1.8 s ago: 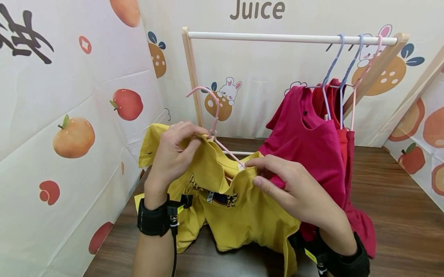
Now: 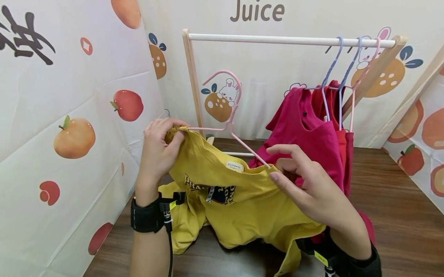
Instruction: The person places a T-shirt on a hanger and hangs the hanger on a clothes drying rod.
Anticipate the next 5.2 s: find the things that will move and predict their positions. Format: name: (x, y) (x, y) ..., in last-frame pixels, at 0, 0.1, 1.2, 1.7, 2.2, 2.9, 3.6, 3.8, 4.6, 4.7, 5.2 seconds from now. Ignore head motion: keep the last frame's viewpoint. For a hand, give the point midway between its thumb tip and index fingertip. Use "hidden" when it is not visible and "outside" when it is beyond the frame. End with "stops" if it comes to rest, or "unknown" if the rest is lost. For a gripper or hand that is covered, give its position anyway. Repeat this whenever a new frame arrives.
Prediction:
yellow printed T-shirt: (225, 202) (225, 202) (232, 206) (233, 206) (236, 208) (247, 207) (258, 191) (265, 183) (266, 172) (266, 169) (267, 180)
pink clothes hanger: (231, 129) (229, 129) (216, 121) (214, 118) (206, 114) (226, 106) (276, 75) (292, 69) (319, 57) (324, 54) (306, 76)
left hand: (184, 129) (183, 128) (171, 123) (166, 120) (164, 118) (179, 120) (184, 125) stops
right hand: (269, 168) (269, 168) (293, 180) (299, 180) (309, 181) (329, 168) (360, 146) (366, 142) (377, 137) (377, 138) (348, 141)

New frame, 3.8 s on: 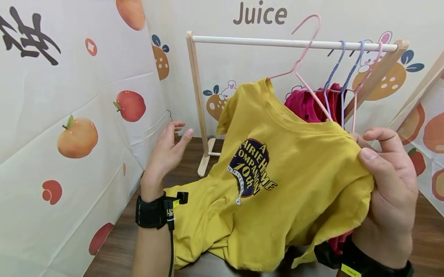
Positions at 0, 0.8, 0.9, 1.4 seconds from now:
yellow printed T-shirt: (267, 185) (269, 173) (268, 170) (270, 181)
pink clothes hanger: (296, 72) (322, 59) (328, 57) (309, 79)
right hand: (368, 144) (380, 139) (380, 140) (351, 143)

